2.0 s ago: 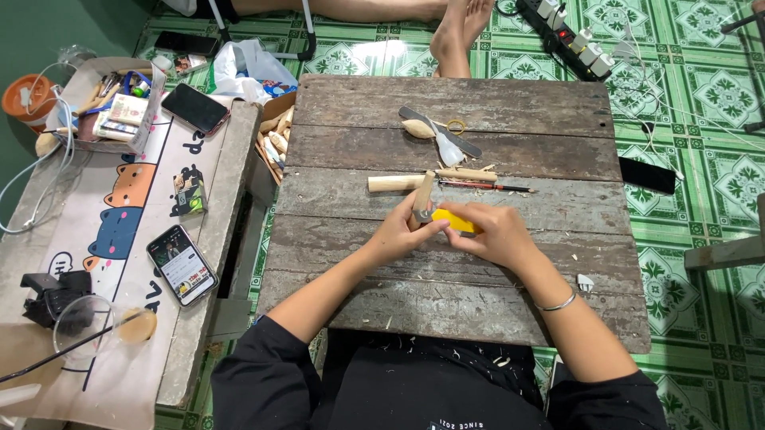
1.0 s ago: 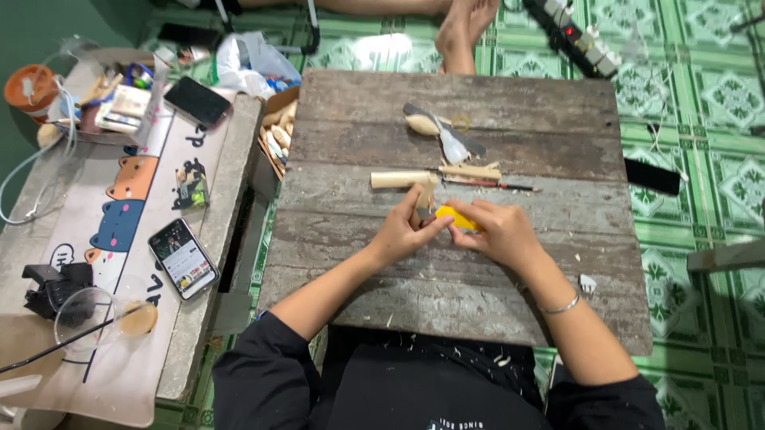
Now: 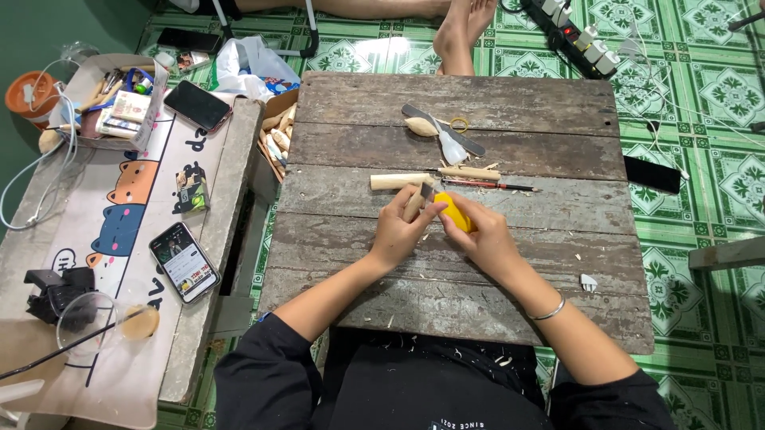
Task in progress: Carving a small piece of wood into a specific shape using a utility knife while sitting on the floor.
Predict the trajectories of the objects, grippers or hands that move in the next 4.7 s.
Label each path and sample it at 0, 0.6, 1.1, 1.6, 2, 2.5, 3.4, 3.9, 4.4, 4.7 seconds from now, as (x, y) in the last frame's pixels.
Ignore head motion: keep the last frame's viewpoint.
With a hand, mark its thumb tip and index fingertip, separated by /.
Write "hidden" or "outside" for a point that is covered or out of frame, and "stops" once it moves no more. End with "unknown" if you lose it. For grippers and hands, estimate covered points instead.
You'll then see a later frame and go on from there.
left hand: (448, 205)/(430, 208) (447, 210)/(431, 215) (451, 220)/(435, 223) (456, 212)/(436, 220) (453, 222)/(436, 225) (450, 210)/(434, 221) (447, 221)/(444, 199) (451, 211)/(446, 180) (443, 213)/(440, 183) (446, 215)/(442, 182)

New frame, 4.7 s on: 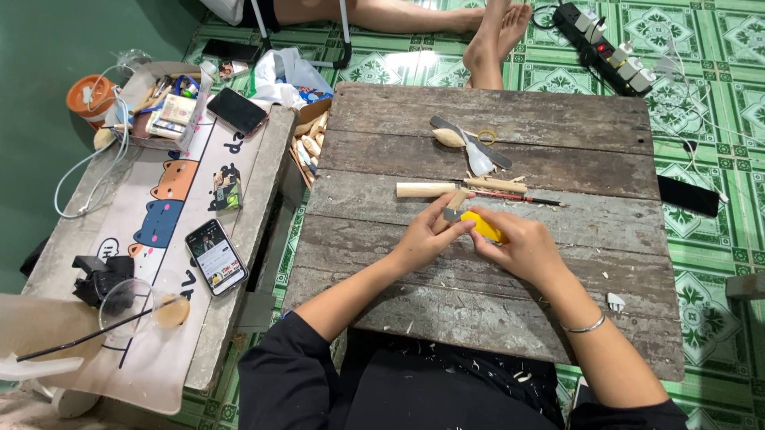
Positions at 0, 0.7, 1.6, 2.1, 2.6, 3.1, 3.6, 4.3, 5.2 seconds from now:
left hand: (472, 225)/(469, 193) (474, 238)/(466, 189) (471, 224)/(467, 185) (469, 222)/(469, 186) (470, 226)/(466, 175) (468, 232)/(463, 178) (471, 228)/(469, 174) (475, 225)/(468, 167) (468, 224)/(463, 174)

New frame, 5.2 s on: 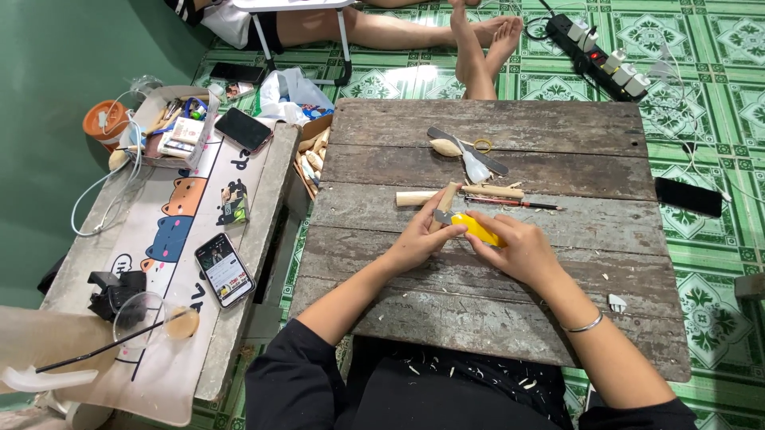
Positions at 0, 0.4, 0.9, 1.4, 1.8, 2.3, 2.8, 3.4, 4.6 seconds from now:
small whittled wood piece: (443, 205) (444, 210) (441, 210) (440, 214) stops
left hand: (464, 230)/(458, 181) (467, 238)/(458, 185) (462, 226)/(452, 184) (468, 223)/(462, 189) (472, 222)/(467, 191) (468, 229)/(463, 221) (464, 226)/(451, 231) (466, 225)/(443, 232) (463, 220)/(445, 237)

